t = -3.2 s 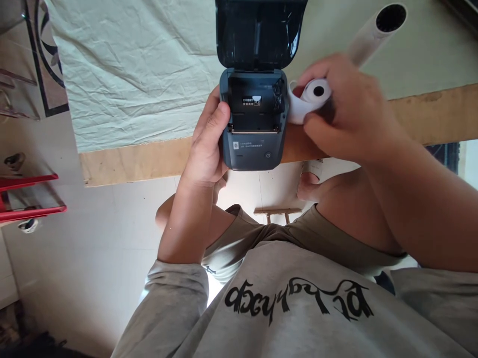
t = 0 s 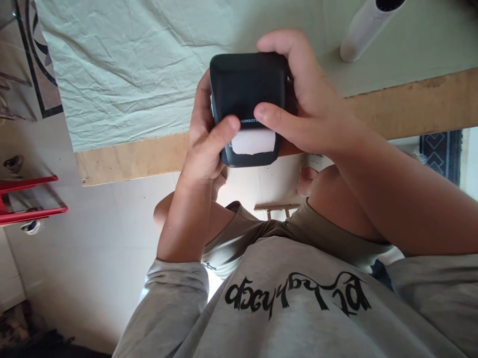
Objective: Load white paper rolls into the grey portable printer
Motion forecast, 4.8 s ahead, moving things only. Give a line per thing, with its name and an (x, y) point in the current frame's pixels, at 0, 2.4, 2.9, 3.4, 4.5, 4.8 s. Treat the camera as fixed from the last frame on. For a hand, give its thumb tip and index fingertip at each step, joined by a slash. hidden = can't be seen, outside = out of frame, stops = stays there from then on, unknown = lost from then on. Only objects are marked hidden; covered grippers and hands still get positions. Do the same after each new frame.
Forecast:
grey portable printer: (249, 107) (237, 111) (244, 103) (244, 103) (246, 102) (244, 115)
white paper roll with narrow core: (253, 141) (260, 112) (340, 55) (312, 73) stops
white paper roll with wide core: (369, 26) (369, 26) (369, 26) (369, 26) (269, 74) (247, 85)
left hand: (240, 107)/(232, 74) (219, 84)/(241, 71) (220, 85)/(234, 72) (219, 93)/(232, 73) (217, 87)/(239, 88) (218, 93)/(238, 83)
right hand: (258, 113)/(257, 54) (265, 118)/(258, 98) (296, 87)/(314, 61) (356, 58)/outside unknown

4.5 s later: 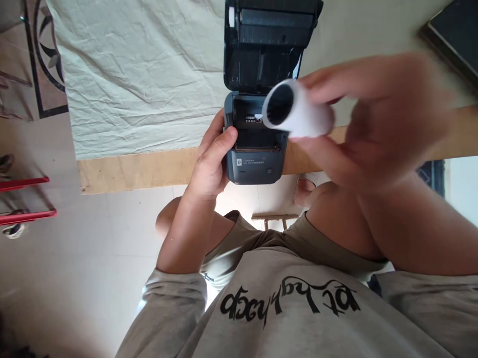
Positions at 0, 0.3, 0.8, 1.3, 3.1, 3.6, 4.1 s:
grey portable printer: (255, 131) (253, 141) (255, 133) (258, 135) (255, 136) (257, 134) (253, 129)
white paper roll with wide core: (271, 111) (258, 118) (257, 142) (265, 163) (257, 165) (257, 164) (252, 159)
left hand: (231, 119)/(249, 119) (232, 124)/(248, 114) (255, 164)/(233, 94) (254, 170)/(234, 93) (251, 132)/(251, 117) (248, 130)/(250, 113) (219, 115)/(244, 110)

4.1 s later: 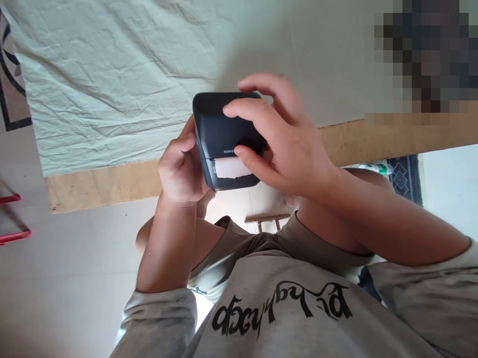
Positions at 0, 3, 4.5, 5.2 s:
white paper roll with narrow core: hidden (283, 110) (220, 154) (236, 172)
white paper roll with wide core: (232, 167) (334, 68) stops
left hand: (190, 125)/(217, 119) (198, 129)/(220, 117) (210, 144)/(220, 136) (231, 164)/(220, 129)
right hand: (247, 147)/(224, 111) (275, 127)/(276, 95) (237, 163)/(237, 162) (266, 119)/(253, 75)

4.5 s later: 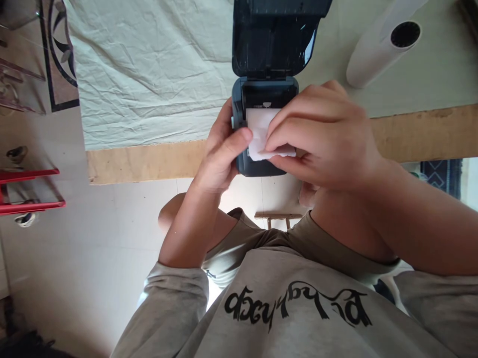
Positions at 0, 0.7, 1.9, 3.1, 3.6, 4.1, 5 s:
grey portable printer: (261, 111) (268, 123) stops
white paper roll with narrow core: (263, 129) (279, 150) (266, 148) (288, 127) (340, 85) (322, 97) (322, 97)
white paper roll with wide core: (382, 52) (382, 52) (382, 52) (382, 52) (382, 52) (382, 52) (402, 60)
left hand: (252, 120)/(259, 115) (268, 144)/(256, 110) (237, 114)/(249, 100) (246, 111)/(261, 100) (243, 108)/(259, 99) (243, 105)/(252, 93) (243, 103)/(255, 91)
right hand: (272, 145)/(271, 145) (319, 93)/(310, 45) (278, 141)/(273, 75) (290, 126)/(279, 108) (309, 109)/(320, 84) unknown

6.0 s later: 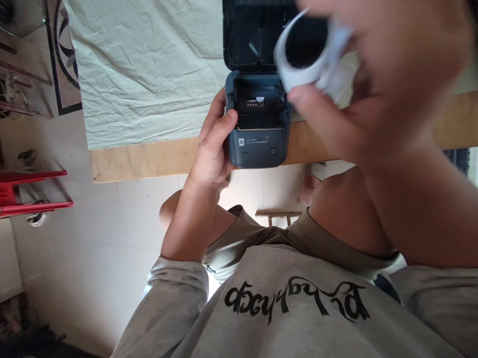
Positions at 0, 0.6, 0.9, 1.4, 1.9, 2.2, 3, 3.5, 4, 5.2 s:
white paper roll with wide core: hidden (254, 117) (267, 120) (263, 150) (261, 146) (262, 145) (262, 142) (261, 142) (264, 116) hidden
left hand: (233, 101)/(243, 87) (245, 119)/(242, 88) (260, 136)/(250, 89) (242, 111)/(248, 105) (248, 103)/(252, 105) (250, 106)/(252, 104) (222, 97)/(243, 110) (221, 90)/(242, 105) (224, 88)/(250, 97) (227, 90)/(258, 101)
right hand: (303, 98)/outside (258, 137)/(265, 137) (313, 57)/outside (270, 122)/(266, 80) (259, 126)/(262, 81) (261, 118)/(265, 82) (280, 123)/(270, 77) (278, 131)/(271, 74) (295, 73)/(270, 58) unknown

